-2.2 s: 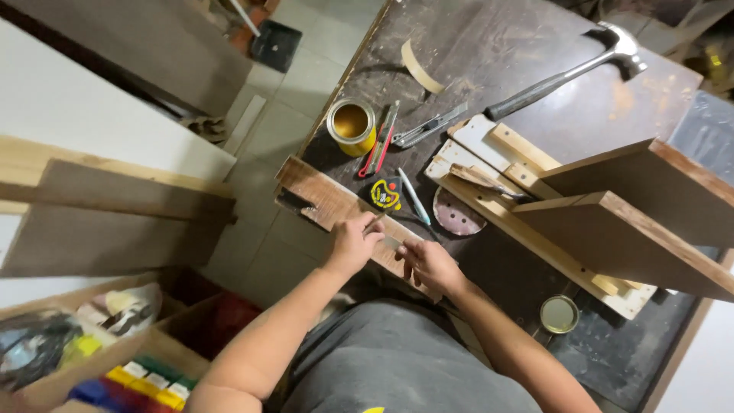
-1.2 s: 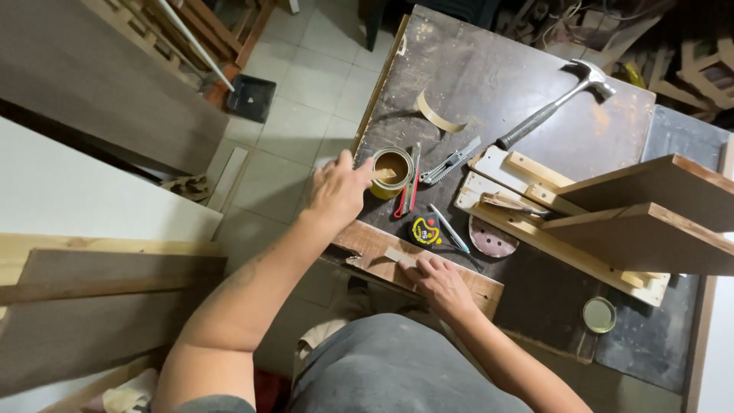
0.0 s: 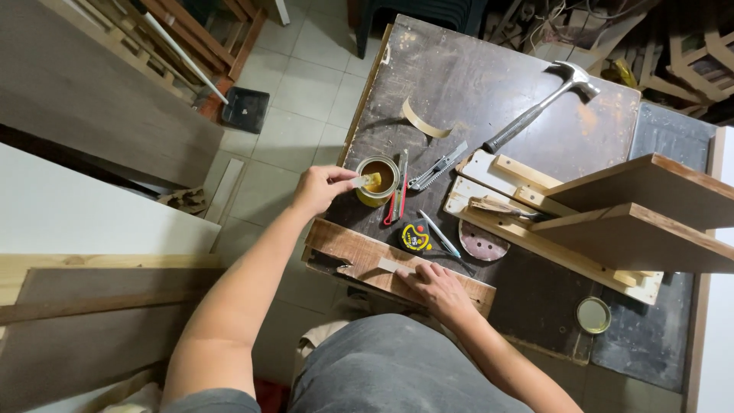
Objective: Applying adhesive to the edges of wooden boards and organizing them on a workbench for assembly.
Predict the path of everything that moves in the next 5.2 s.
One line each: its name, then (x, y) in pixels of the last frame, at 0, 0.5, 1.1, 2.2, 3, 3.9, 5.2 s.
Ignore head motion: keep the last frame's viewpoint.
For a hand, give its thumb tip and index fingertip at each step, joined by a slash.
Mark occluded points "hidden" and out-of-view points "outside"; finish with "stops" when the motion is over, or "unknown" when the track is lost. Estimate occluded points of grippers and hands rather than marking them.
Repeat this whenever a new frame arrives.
flat wooden glue spreader stick: (365, 181) (370, 150) (368, 41) (371, 275) (372, 279) (410, 290) (406, 290)
short beige edge banding strip: (395, 267) (394, 269) (390, 268) (396, 272) (409, 278) (423, 282) (423, 282)
left hand: (355, 186)/(358, 175) (354, 159)/(362, 160) (351, 77)/(351, 58) (366, 283)/(365, 281) (366, 288)/(366, 284) (404, 302)/(407, 299) (402, 297)/(406, 294)
right hand: (420, 293)/(412, 288) (419, 291)/(414, 287) (422, 291)/(397, 271) (416, 301)/(405, 283) (447, 310)/(441, 299) (460, 311)/(446, 300) (460, 311)/(446, 300)

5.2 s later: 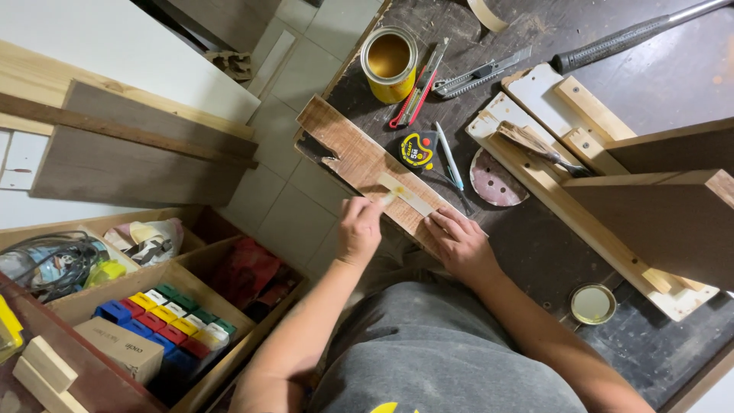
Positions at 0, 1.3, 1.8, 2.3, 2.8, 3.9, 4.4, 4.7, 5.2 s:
flat wooden glue spreader stick: (388, 198) (412, 212) (421, 233) (425, 226) (426, 223) (421, 224) (422, 220) (408, 210) (386, 207)
short beige edge banding strip: (407, 196) (420, 203) (434, 213) (433, 205) (429, 207) (430, 212) (428, 211) (424, 211) (412, 206)
left hand: (381, 205)/(386, 202) (406, 221)/(407, 223) (423, 239)/(424, 237) (419, 233)/(417, 232) (420, 231)/(420, 228) (415, 225)/(420, 228) (413, 225)/(418, 229) (400, 218)/(404, 222) (383, 216)/(384, 219)
right hand: (435, 238)/(425, 222) (447, 245)/(440, 229) (445, 238)/(457, 211) (439, 237)/(455, 218) (445, 236)/(466, 220) (447, 233)/(478, 210) (446, 234)/(478, 212) (448, 233)/(478, 214) (445, 234)/(474, 217)

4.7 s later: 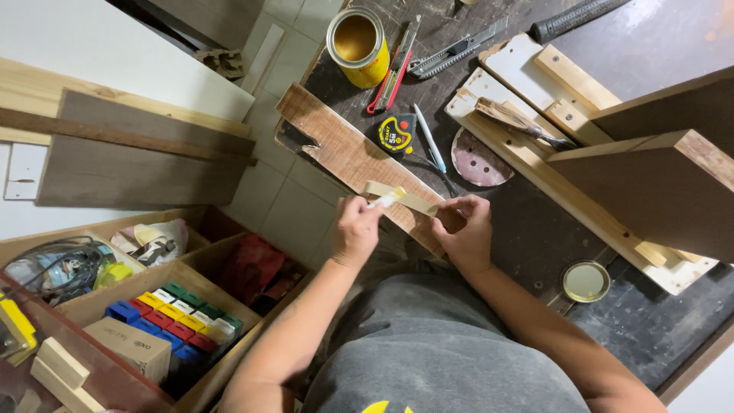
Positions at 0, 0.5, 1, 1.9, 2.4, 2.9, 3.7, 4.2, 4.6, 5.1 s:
flat wooden glue spreader stick: (388, 198) (367, 197) (352, 192) (324, 185) (276, 180) (279, 134) (273, 87) (261, 97) (247, 118) (240, 113)
short beige edge banding strip: (404, 198) (391, 194) (389, 193) (391, 192) (421, 198) (427, 190) (438, 184) stops
round metal can lid: (586, 282) (586, 282) (586, 282) (586, 282) (586, 282) (586, 282) (589, 276) (467, 171) (346, 39) (342, 36)
left hand: (380, 208)/(384, 211) (364, 207)/(365, 209) (347, 204)/(350, 205) (322, 198)/(321, 195) (281, 190)/(274, 189) (272, 148)/(272, 151) (266, 104)/(265, 110) (255, 112)/(257, 125) (237, 131)/(243, 147) (229, 126)/(237, 139)
right hand: (431, 220)/(459, 199) (427, 221)/(456, 202) (428, 224)/(455, 205) (429, 224)/(456, 205) (433, 223)/(459, 205) (436, 221)/(460, 201) (563, 262)/(620, 282) (443, 177)/(489, 156) (339, 67)/(358, 27) (330, 68)/(322, 6)

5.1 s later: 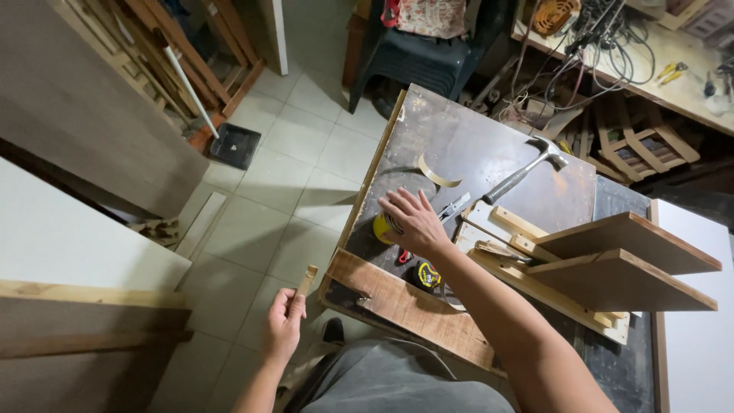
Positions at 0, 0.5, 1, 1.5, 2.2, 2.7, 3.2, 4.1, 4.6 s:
flat wooden glue spreader stick: (306, 282) (315, 274) (326, 261) (338, 273) (379, 286) (386, 289) (375, 287) (305, 276) (382, 276)
short beige edge banding strip: (456, 307) (456, 307) (456, 307) (456, 307) (450, 307) (468, 310) (467, 217) (457, 149) (457, 149)
left hand: (299, 296)/(302, 306) (309, 286)/(310, 297) (316, 273)/(318, 280) (330, 283)/(332, 290) (373, 295)/(374, 301) (382, 300)/(382, 304) (369, 299)/(371, 304) (301, 291)/(303, 303) (374, 288)/(369, 281)
right hand: (384, 236)/(379, 197) (372, 229)/(381, 209) (370, 231)/(376, 188) (494, 304)/(495, 305) (469, 307)/(469, 309) (488, 299)/(487, 301) (499, 234)/(498, 235) (485, 172)/(493, 168) (503, 342)/(495, 339)

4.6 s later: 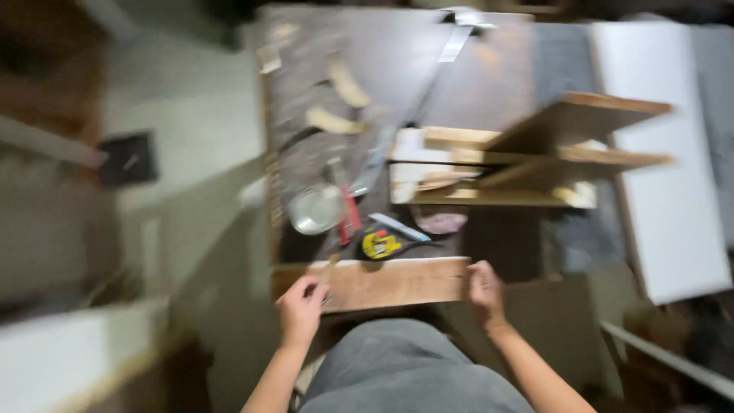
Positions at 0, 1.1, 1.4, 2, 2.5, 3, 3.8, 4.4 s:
long white laminated board: (663, 161) (663, 161) (663, 161) (663, 161) (655, 154) (650, 152) (635, 146) (631, 143)
long coiled edge banding strip: hidden hidden hidden hidden hidden hidden (634, 260) (627, 238)
left hand: (325, 287)/(318, 282) (546, 326)/(539, 324) (599, 315)/(590, 310) (641, 271)/(634, 272) (653, 270)/(647, 278) (644, 275)/(636, 262) (625, 270)/(622, 268) (624, 265)/(618, 270)
right hand: (473, 270)/(465, 271) (634, 358)/(624, 359) (639, 348)/(631, 350) (675, 289)/(662, 299) (684, 282)/(652, 285) (694, 283)/(660, 288) (683, 282)/(653, 290) (680, 282)/(651, 293)

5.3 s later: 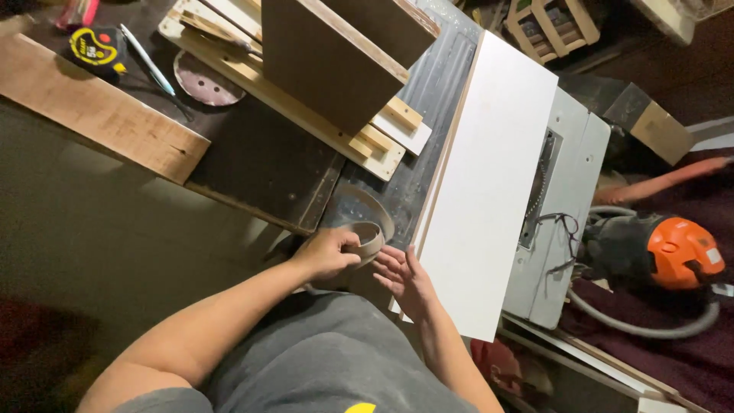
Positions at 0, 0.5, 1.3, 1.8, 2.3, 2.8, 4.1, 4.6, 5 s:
long coiled edge banding strip: (367, 227) (372, 213) (343, 273) (243, 245) (161, 183) (211, 127) (181, 98) (174, 88) (179, 90)
left hand: (359, 260)/(360, 254) (348, 246)/(349, 238) (341, 300)/(330, 299) (234, 266)/(224, 268) (146, 197)/(141, 196) (195, 146)/(188, 136) (42, 82)/(44, 77) outside outside
right hand: (411, 247)/(382, 250) (369, 227)/(363, 227) (323, 306)/(341, 315) (234, 283)/(242, 284) (152, 226)/(155, 221) (199, 156)/(211, 147) (111, 140)/(105, 115) (71, 123)/(59, 95) (77, 129)/(64, 95)

